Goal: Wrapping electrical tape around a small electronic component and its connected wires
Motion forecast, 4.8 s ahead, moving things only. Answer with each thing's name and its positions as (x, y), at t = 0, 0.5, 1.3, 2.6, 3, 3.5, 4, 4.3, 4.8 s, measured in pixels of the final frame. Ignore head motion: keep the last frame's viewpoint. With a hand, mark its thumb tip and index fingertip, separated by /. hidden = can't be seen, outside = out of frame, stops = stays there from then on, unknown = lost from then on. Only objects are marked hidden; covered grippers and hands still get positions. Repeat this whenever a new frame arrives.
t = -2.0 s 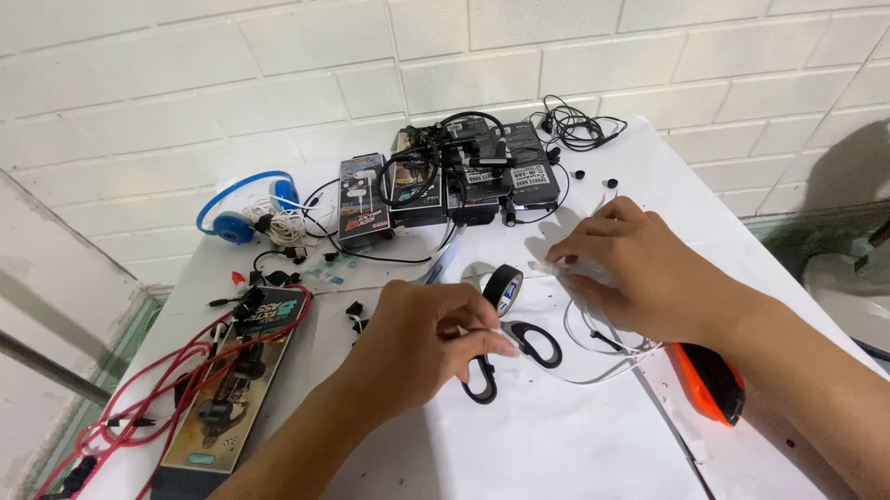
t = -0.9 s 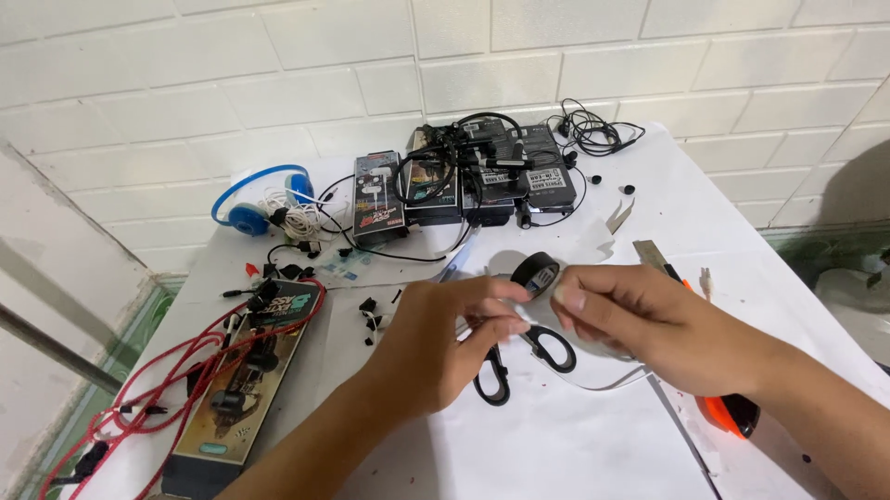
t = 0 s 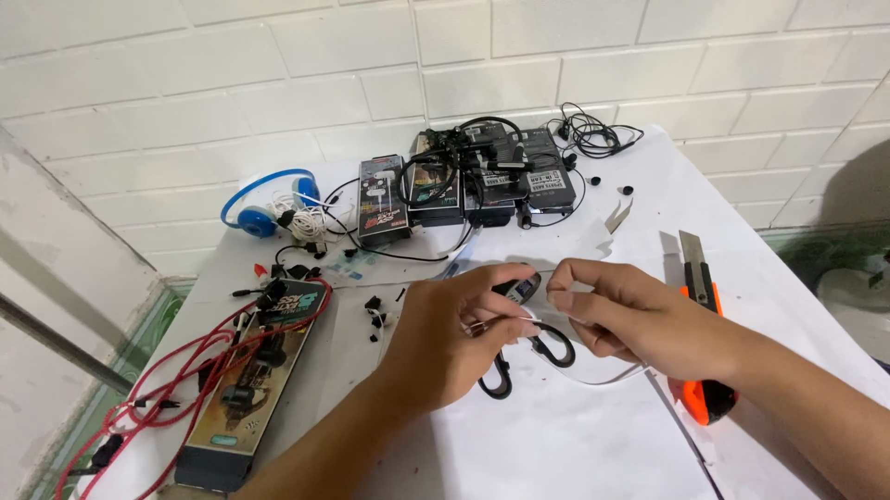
light blue soldering iron: (458, 260) (458, 260) (458, 260) (458, 260) (425, 283) (432, 245) (440, 201) (533, 260) (560, 275)
thin white earphone wire: (517, 319) (525, 329) (512, 299) (469, 347) (463, 350) (460, 352) (461, 350) (444, 316) (486, 271)
left hand: (532, 328)/(531, 271) (548, 338)/(547, 287) (525, 307)/(512, 312) (466, 349)/(447, 361) (459, 362)/(442, 364) (458, 361)/(440, 366) (450, 354)/(440, 361) (445, 313)/(450, 321) (477, 272)/(496, 289)
right hand: (554, 295)/(573, 322) (575, 303)/(572, 307) (572, 272)/(582, 272) (530, 245)/(520, 247) (439, 292)/(454, 250) (435, 282)/(440, 256) (455, 225)/(451, 181) (509, 260)/(504, 251) (535, 279)/(528, 276)

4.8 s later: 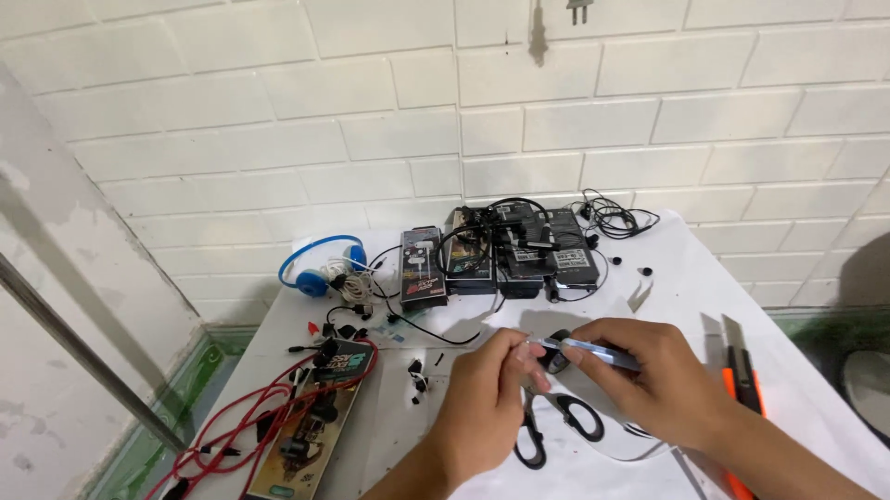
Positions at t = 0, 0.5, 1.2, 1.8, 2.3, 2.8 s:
light blue soldering iron: (598, 353) (587, 373) (576, 377) (579, 383) (586, 375) (587, 381)
thin white earphone wire: (528, 343) (533, 349) (531, 346) (533, 350) (532, 349) (544, 356)
left hand: (521, 344)/(537, 360) (534, 343)/(546, 367) (536, 340)/(543, 354) (536, 341)/(545, 384) (546, 351)/(551, 362) (545, 351)/(548, 389)
right hand: (573, 353)/(565, 349) (563, 379)/(553, 359) (567, 379)/(552, 361) (569, 381)/(558, 362) stops

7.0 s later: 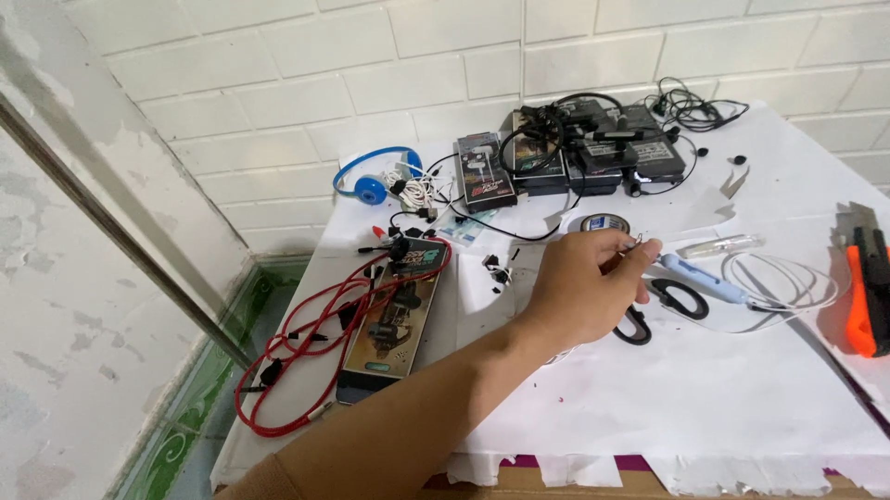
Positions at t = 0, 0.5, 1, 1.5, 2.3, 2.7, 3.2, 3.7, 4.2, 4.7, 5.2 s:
light blue soldering iron: (701, 278) (701, 278) (641, 248) (669, 254) (678, 255) (682, 259) (683, 264) (681, 268) (686, 272) stops
thin white earphone wire: (644, 244) (630, 257) (597, 244) (604, 257) (600, 264) (599, 265) (603, 267) (605, 267) (608, 267) (608, 266) (617, 281)
left hand: (653, 249)/(649, 267) (640, 264)/(637, 279) (603, 243)/(616, 271) (601, 256)/(601, 269) (592, 272)/(599, 267) (595, 272)/(599, 265) (610, 268)/(604, 269) (602, 263)/(601, 274) (603, 266)/(603, 273) (608, 265)/(609, 280) (629, 286)/(616, 269)
right hand: (852, 356)/(848, 356) (785, 304)/(784, 306) (641, 264)/(629, 272) (640, 266)/(646, 291) (648, 262)/(649, 281) (649, 269)/(647, 284) (644, 274)/(650, 290) (640, 276)/(649, 292) (644, 276)/(644, 283) (646, 276)/(646, 280) (649, 276)/(652, 290)

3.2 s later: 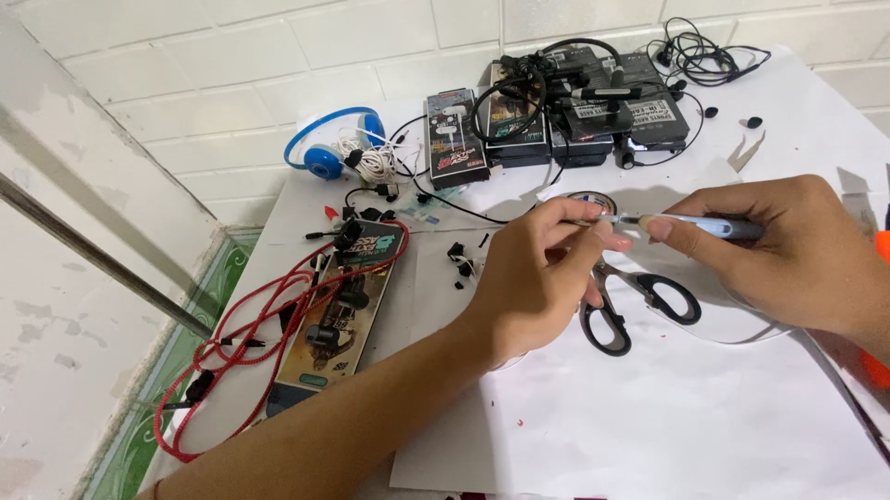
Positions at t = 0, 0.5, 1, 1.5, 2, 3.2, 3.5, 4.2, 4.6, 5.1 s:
thin white earphone wire: (601, 221) (603, 221) (606, 222) (607, 220) (617, 240) (594, 239) stops
left hand: (608, 224)/(604, 223) (599, 218)/(599, 229) (599, 221)/(601, 229) (605, 219)/(609, 237) (630, 248)/(618, 223) (585, 243)/(582, 180) (587, 241)/(580, 182) (603, 249)/(575, 176) (604, 248)/(573, 176) (594, 245)/(571, 174)
right hand: (656, 229)/(662, 248) (650, 231)/(661, 251) (655, 231)/(655, 239) (658, 231)/(658, 236) (661, 230)/(665, 247) (652, 246)/(651, 253) (651, 245)/(652, 261) (647, 252)/(651, 268) (651, 247)/(657, 268) (653, 242)/(663, 262)

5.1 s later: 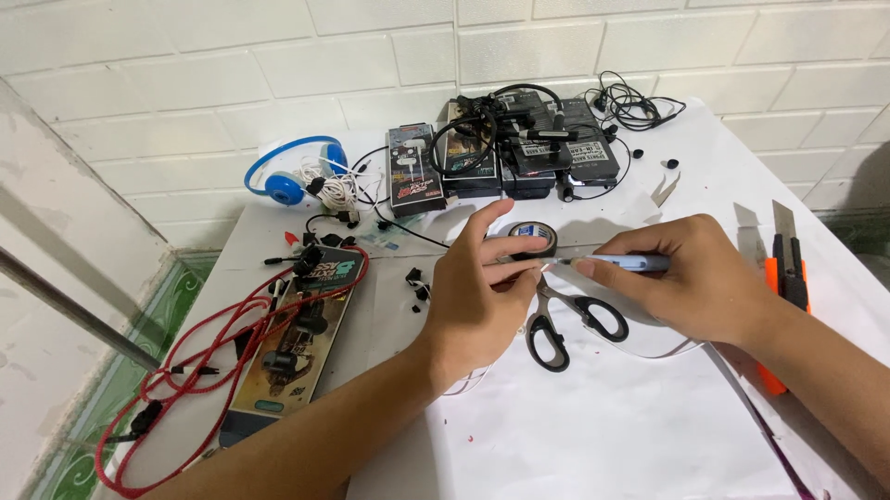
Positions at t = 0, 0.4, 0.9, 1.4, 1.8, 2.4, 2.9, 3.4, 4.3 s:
light blue soldering iron: (622, 262) (625, 258) (629, 253) (638, 245) (611, 252) (611, 245) (615, 249) (636, 234) hidden
thin white earphone wire: (540, 267) (539, 263) (542, 262) (543, 264) (556, 260) (554, 258) (573, 283) (550, 292) (547, 293)
left hand: (534, 272)/(513, 208) (529, 266)/(510, 206) (529, 265)/(514, 210) (535, 266)/(517, 211) (558, 280)/(563, 203) (579, 285)/(539, 198) (573, 290)/(576, 284) (557, 301)/(540, 300) (546, 299)/(535, 306)
right hand: (585, 269)/(595, 287) (589, 265)/(593, 279) (593, 257)/(599, 271) (605, 231)/(624, 276) (573, 266)/(603, 298) (580, 255)/(579, 281) (585, 249)/(587, 289) (643, 250)/(646, 241) (626, 338)/(608, 323)

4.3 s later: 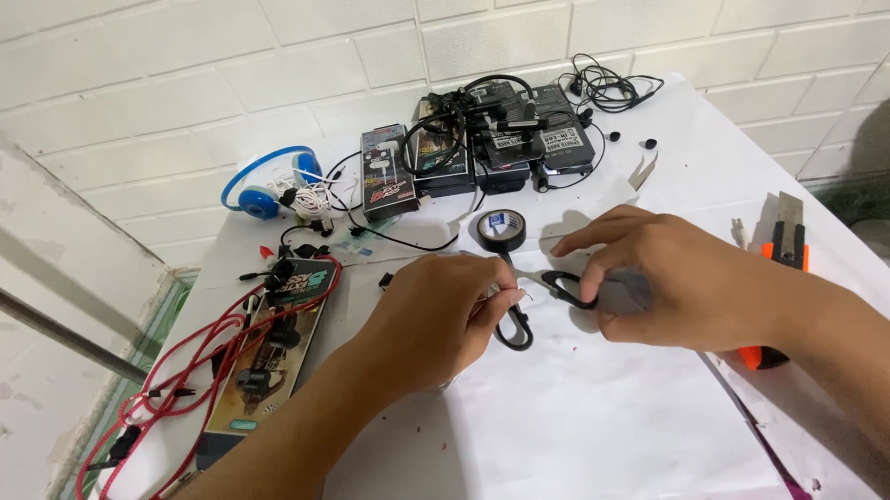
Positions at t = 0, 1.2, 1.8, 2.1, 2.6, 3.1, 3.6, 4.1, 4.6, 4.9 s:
black-handled scissors: (533, 285) (522, 280) (562, 274) (562, 265) (578, 267) (595, 199) (602, 212) stops
thin white earphone wire: (517, 289) (511, 269) (535, 288) (536, 292) (533, 284) (494, 244) (518, 274) (515, 273) (519, 283) (524, 285)
short piece of thin wire: hidden hidden hidden hidden hidden (574, 301) (574, 301) (578, 307) (560, 289) (547, 284)
left hand: (516, 296)/(506, 303) (504, 272)/(501, 279) (528, 289)/(528, 285) (534, 296)/(529, 293) (528, 286)/(519, 284) (490, 246)/(479, 255) (508, 276)/(501, 280) (508, 280)/(504, 280) (519, 292)/(512, 289) (526, 296)/(530, 284)
right hand: (603, 329)/(584, 315) (564, 286)/(561, 286) (599, 274)/(581, 264) (598, 262)/(578, 259) (593, 218)/(592, 254) (619, 229)/(616, 190) (617, 238)/(609, 206) (589, 327)/(595, 321) (579, 303)/(574, 296) (575, 292)/(561, 286)

